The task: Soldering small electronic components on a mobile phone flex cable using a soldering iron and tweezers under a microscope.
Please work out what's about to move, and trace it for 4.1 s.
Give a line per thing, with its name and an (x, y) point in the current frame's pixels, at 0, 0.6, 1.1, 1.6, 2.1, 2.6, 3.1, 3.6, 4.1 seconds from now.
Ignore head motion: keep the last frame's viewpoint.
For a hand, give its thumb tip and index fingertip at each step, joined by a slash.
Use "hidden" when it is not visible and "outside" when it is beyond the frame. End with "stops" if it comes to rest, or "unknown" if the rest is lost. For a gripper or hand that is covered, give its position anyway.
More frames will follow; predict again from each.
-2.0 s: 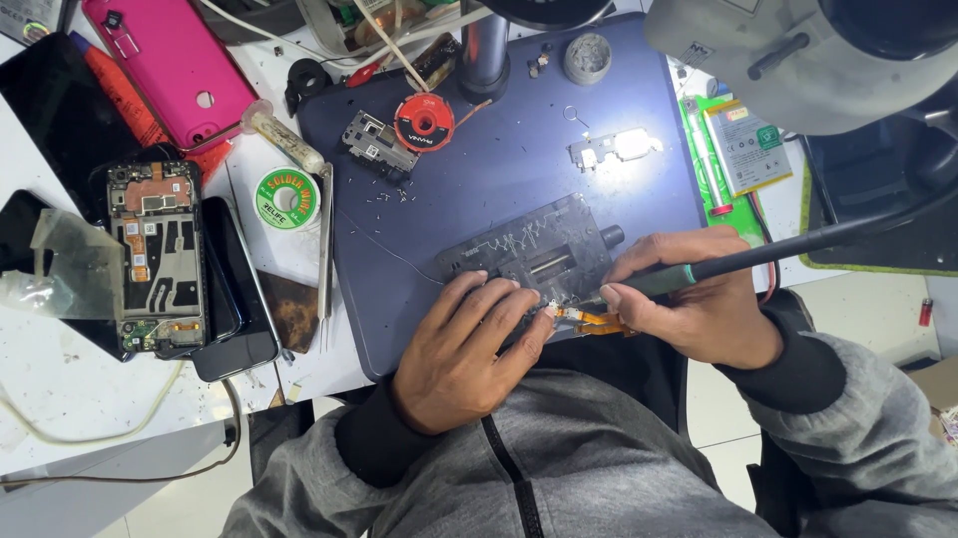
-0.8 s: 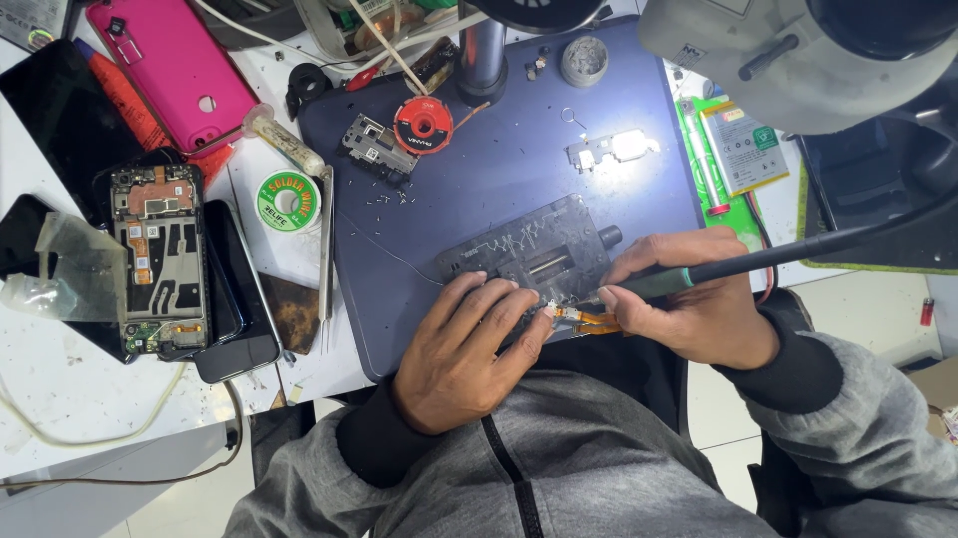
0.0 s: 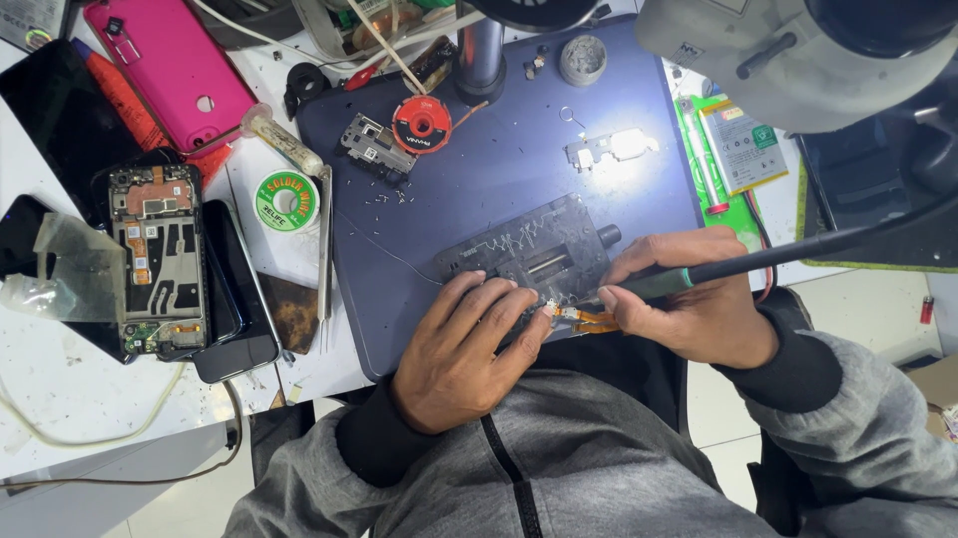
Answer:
soldering iron with green and black handle: (678, 278) (682, 277) (663, 303) (637, 323) (641, 317) (641, 303) (678, 269) (674, 280) (705, 266)
orange flex cable: (590, 318) (591, 318) (563, 308) (539, 295) (506, 315) (517, 309) (513, 323) stops
black circuit board holder: (530, 257) (530, 257) (507, 245) (512, 212) stops
red desoldering wick spool: (422, 124) (422, 124) (422, 124) (422, 124) (422, 124) (422, 124) (439, 114) (414, 181) (380, 274)
left hand: (542, 325)/(548, 313) (542, 325)/(549, 313) (504, 291)/(519, 279) (483, 256)/(503, 250) (483, 260)/(504, 252) (533, 326)/(502, 311) (457, 131)/(448, 111) (465, 105)/(454, 113) (402, 222)/(429, 227)
right hand: (592, 280)/(606, 288) (599, 283)/(611, 290) (603, 302)/(596, 262) (566, 321)/(574, 266) (568, 311)/(579, 260) (579, 286)/(585, 241) (624, 249)/(613, 215) (622, 256)/(603, 226) (657, 244)/(661, 226)

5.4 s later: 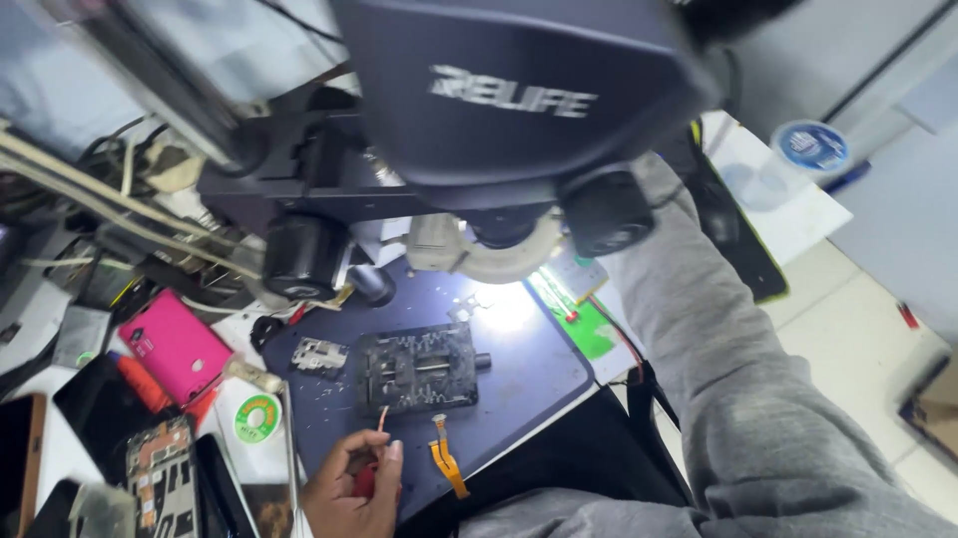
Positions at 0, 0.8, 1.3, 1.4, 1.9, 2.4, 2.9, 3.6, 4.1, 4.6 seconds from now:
soldering iron with green and black handle: hidden hidden (585, 279) (581, 268) (618, 206) (598, 334) (541, 444) (523, 463) stops
red desoldering wick spool: (367, 478) (364, 486) (387, 476) (381, 477) (393, 473) (407, 492) (427, 504) (429, 494) stops
left hand: (398, 442)/(397, 442) (406, 443)/(382, 422) (431, 450)/(394, 421) (425, 449)/(388, 421) (411, 462)/(390, 435) (420, 472)/(417, 457) (437, 467)/(432, 459) (434, 449)/(430, 463) (433, 451)/(431, 465) (434, 450)/(433, 474)
right hand: (754, 118)/(760, 108) (631, 145)/(633, 124) (520, 310)/(560, 193) (514, 294)/(565, 187) (557, 240)/(585, 167) (603, 380)/(593, 330) (505, 449)/(505, 428) (497, 466)/(482, 437) (491, 466)/(479, 444) (490, 463)/(479, 439)

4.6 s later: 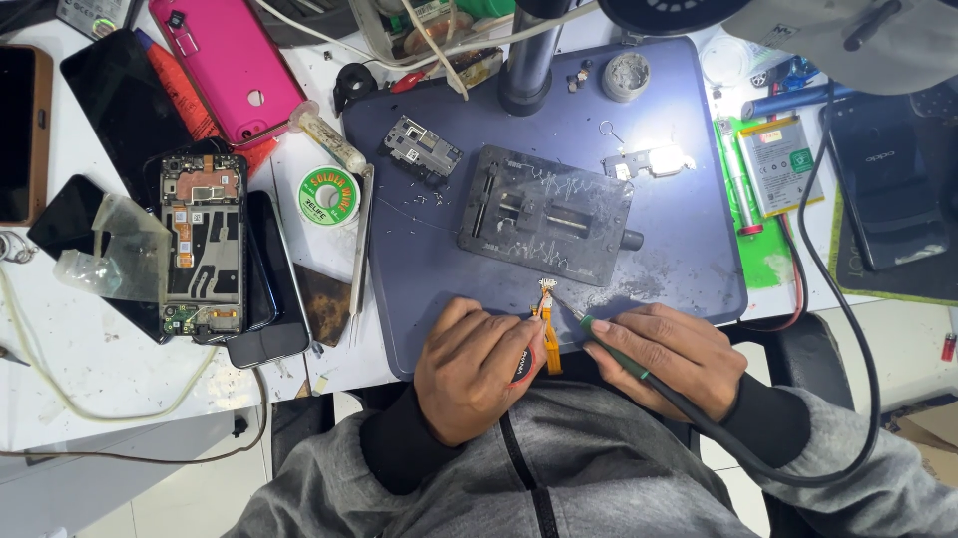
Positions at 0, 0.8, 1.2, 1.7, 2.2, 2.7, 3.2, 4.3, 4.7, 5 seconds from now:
left hand: (537, 315)/(529, 341) (549, 324)/(539, 322) (552, 325)/(546, 320) (552, 322)/(546, 325) (552, 322)/(549, 323) (553, 322)/(549, 325) (552, 323)/(547, 325) (555, 323)/(546, 330) (553, 323)/(548, 326) (557, 328)/(545, 321)

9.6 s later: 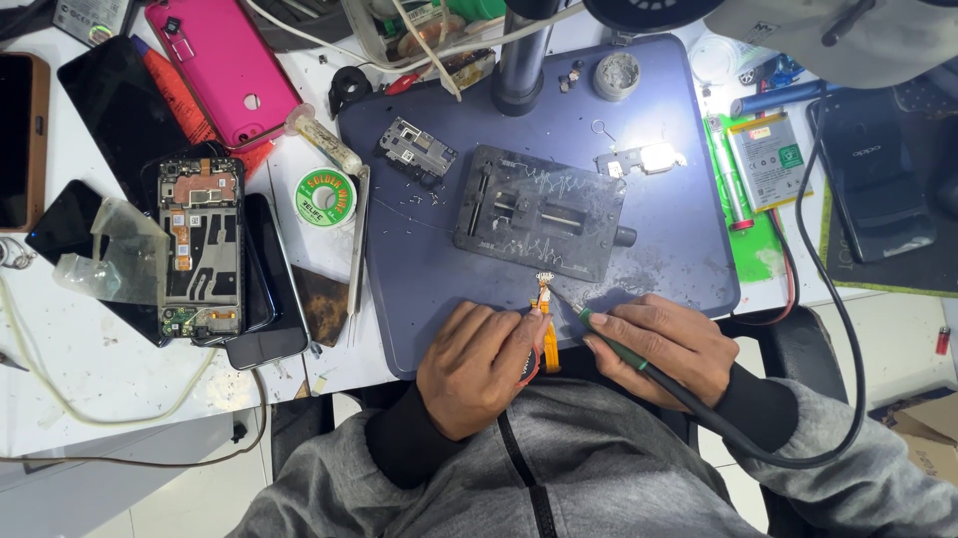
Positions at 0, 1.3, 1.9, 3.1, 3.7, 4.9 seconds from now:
soldering iron with green and black handle: (635, 360) (634, 357) (635, 359) (637, 357) (634, 361) (700, 324)
red desoldering wick spool: (527, 363) (524, 365) (525, 366) (524, 359) (523, 361) (296, 232)
left hand: (543, 318)/(538, 315) (547, 319)/(538, 322) (549, 322)/(539, 320) (548, 323)/(539, 322) (545, 324)/(538, 322) (327, 228)/(263, 190)
right hand: (593, 343)/(585, 321) (593, 342)/(587, 322) (595, 345)/(588, 324) (593, 342)/(587, 331) (593, 344)/(585, 334) (653, 313)/(645, 293)

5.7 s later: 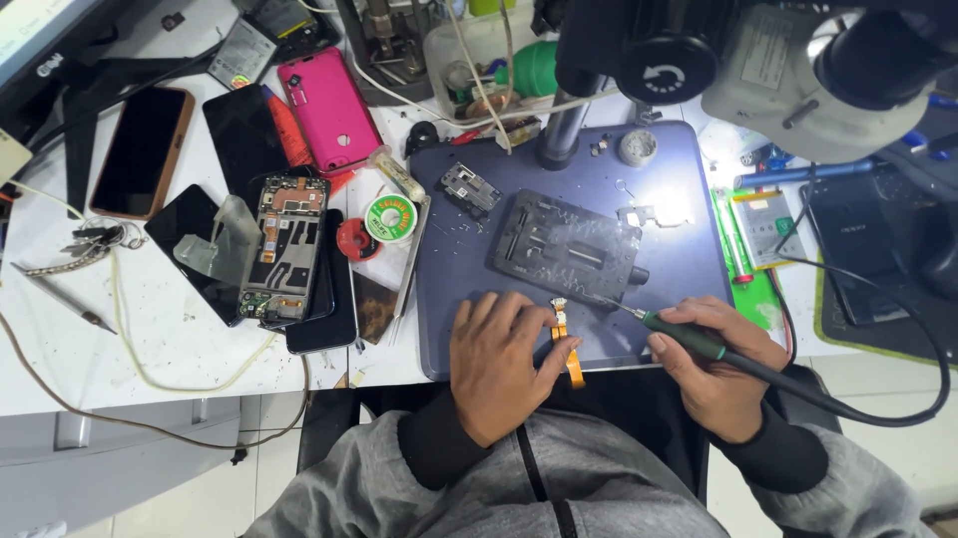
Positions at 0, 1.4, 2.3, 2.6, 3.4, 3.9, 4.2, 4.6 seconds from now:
soldering iron with green and black handle: (708, 347) (782, 264) (777, 282) (747, 296) (534, 314) (660, 319) (675, 325) (674, 322)
small grey solder paste jar: (638, 146) (638, 146) (501, 301) (502, 298) (501, 300) (593, 291) stops
metal tweezers: (410, 259) (410, 259) (410, 259) (417, 243) (382, 241) (478, 307) (500, 351) (491, 345)
left hand: (580, 340)/(548, 332) (632, 187)/(623, 169) (515, 318)/(498, 267) (426, 264)/(389, 282) (406, 281)/(392, 260) (546, 302)/(536, 284) (570, 307)/(557, 295) (556, 314)/(547, 293)
right hand: (656, 328)/(667, 317) (741, 246)/(745, 224) (747, 259)/(747, 238) (700, 284)/(706, 257) (505, 319)/(477, 291) (587, 310)/(616, 273) (593, 315)/(634, 280) (591, 317)/(633, 284)

